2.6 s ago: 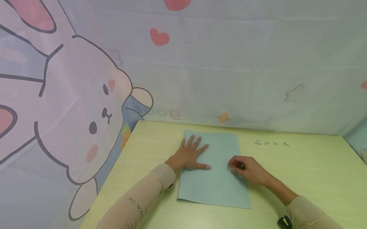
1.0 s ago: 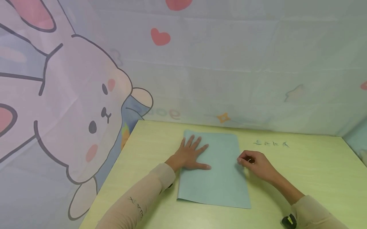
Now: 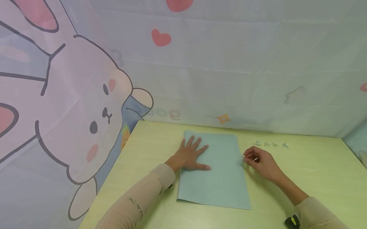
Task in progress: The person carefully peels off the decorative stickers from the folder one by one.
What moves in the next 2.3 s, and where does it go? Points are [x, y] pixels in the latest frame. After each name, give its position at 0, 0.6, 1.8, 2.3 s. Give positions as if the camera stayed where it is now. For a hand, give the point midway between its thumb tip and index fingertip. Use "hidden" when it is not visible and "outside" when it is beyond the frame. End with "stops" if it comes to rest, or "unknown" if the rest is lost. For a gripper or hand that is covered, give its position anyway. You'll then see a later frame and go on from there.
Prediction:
small green plant sticker: [243, 159] [254, 155] [260, 152] hidden
right hand: [239, 155] [250, 151] [256, 149] unknown

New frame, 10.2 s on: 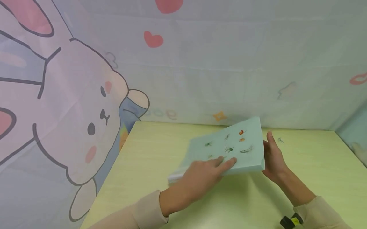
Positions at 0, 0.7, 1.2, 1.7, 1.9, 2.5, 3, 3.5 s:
light blue folder: [225, 150] [214, 160] [209, 166] [207, 168] [207, 168] [206, 167] [205, 167] hidden
left hand: [223, 164] [217, 173] [212, 184] [212, 181] [211, 177] [222, 158] [218, 159] unknown
right hand: [250, 133] [241, 148] [240, 162] [237, 165] [237, 165] [234, 160] [226, 168] unknown

